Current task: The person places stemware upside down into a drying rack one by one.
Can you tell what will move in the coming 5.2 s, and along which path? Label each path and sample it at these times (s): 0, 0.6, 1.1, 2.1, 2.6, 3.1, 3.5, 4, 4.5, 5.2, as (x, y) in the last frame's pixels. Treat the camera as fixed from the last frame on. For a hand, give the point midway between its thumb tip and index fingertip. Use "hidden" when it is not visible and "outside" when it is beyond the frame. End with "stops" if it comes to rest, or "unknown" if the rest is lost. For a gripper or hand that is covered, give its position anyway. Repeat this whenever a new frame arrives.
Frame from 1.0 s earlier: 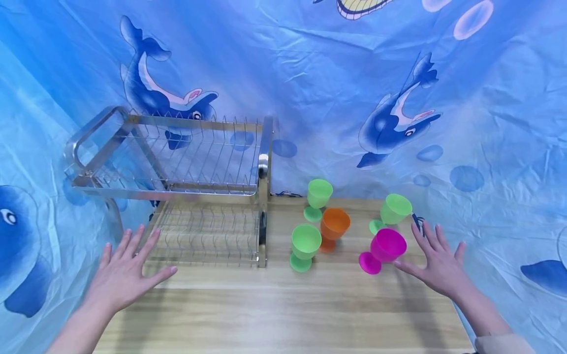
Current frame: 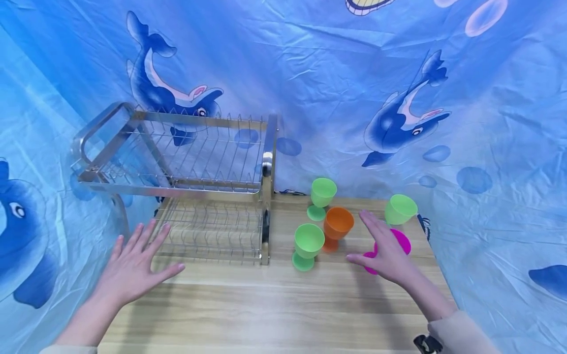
green plastic goblet: (308, 245) (308, 245) (308, 245) (307, 244) (313, 242) (316, 238) (311, 238) (305, 236) (303, 238) (297, 243)
left hand: (166, 246) (170, 250) (174, 251) (178, 255) (198, 261) (247, 263) (273, 254) (284, 249) (284, 252) (276, 258)
right hand: (350, 237) (321, 252) (310, 249) (304, 239) (316, 235) (324, 231) (320, 231) (313, 230) (311, 231) (313, 235)

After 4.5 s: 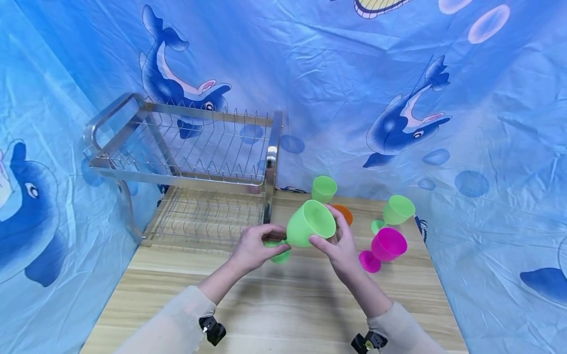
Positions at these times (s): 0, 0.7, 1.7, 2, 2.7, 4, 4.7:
green plastic goblet: (304, 229) (298, 233) (285, 243) (283, 241) (283, 241) (295, 241) (290, 243)
left hand: (284, 242) (277, 248) (261, 249) (258, 248) (258, 244) (268, 267) (279, 232)
right hand: (311, 223) (314, 226) (301, 240) (299, 241) (302, 242) (315, 244) (308, 248)

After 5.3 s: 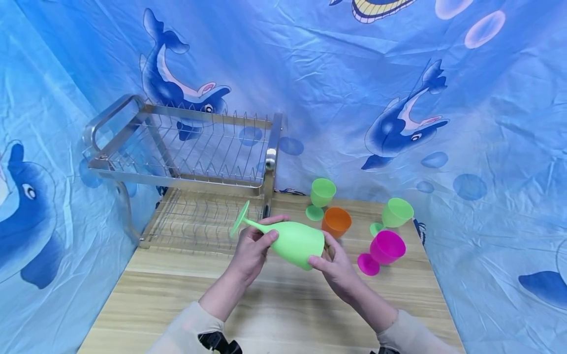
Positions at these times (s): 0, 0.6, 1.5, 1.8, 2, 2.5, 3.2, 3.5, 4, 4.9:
green plastic goblet: (286, 239) (281, 240) (255, 236) (237, 223) (220, 206) (167, 131) (146, 96) (145, 104) (149, 109) (155, 115)
left hand: (277, 226) (273, 223) (251, 214) (236, 200) (222, 182) (174, 108) (146, 81) (149, 90) (154, 95) (161, 100)
right hand: (302, 247) (296, 248) (303, 223) (291, 185) (278, 165) (264, 150) stops

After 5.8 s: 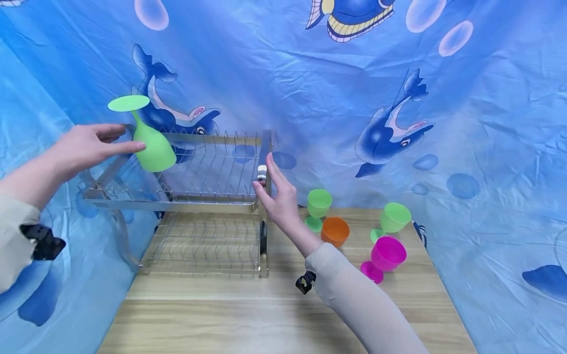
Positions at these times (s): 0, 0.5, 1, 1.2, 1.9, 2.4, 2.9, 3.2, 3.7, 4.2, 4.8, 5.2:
orange plastic goblet: (334, 234) (334, 234) (334, 234) (334, 234) (334, 234) (334, 234) (328, 238) (328, 238) (330, 236) (328, 236) (306, 251) (300, 253)
left hand: (119, 131) (127, 157) (163, 218) (175, 240) (224, 265) (233, 266) (235, 268) (236, 269) (239, 272) (262, 272) (289, 258) (287, 256)

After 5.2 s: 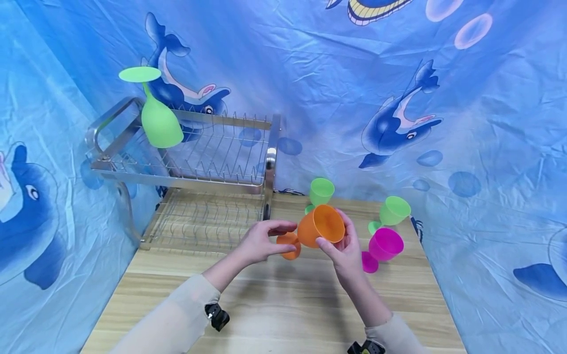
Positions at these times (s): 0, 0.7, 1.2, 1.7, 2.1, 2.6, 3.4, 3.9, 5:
orange plastic goblet: (314, 230) (309, 227) (298, 230) (284, 226) (277, 229) (272, 236) (273, 235) (281, 234) (271, 224)
left hand: (292, 240) (291, 239) (277, 241) (259, 237) (253, 239) (251, 243) (251, 244) (235, 231) (240, 223)
right hand: (323, 226) (320, 223) (324, 224) (311, 231) (300, 234) (293, 239) (289, 238) (298, 237) (291, 231)

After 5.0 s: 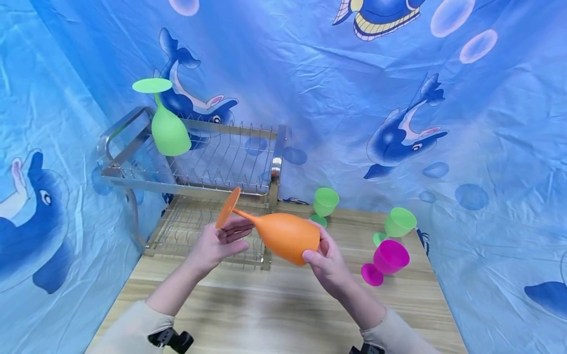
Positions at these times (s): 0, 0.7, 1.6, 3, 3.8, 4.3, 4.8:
orange plastic goblet: (277, 232) (268, 232) (263, 231) (199, 128) (208, 118) (207, 130) (206, 132)
left hand: (245, 231) (262, 212) (256, 210) (206, 105) (213, 100) (210, 113) (207, 118)
right hand: (296, 239) (285, 243) (278, 244) (273, 165) (270, 160) (271, 161) unknown

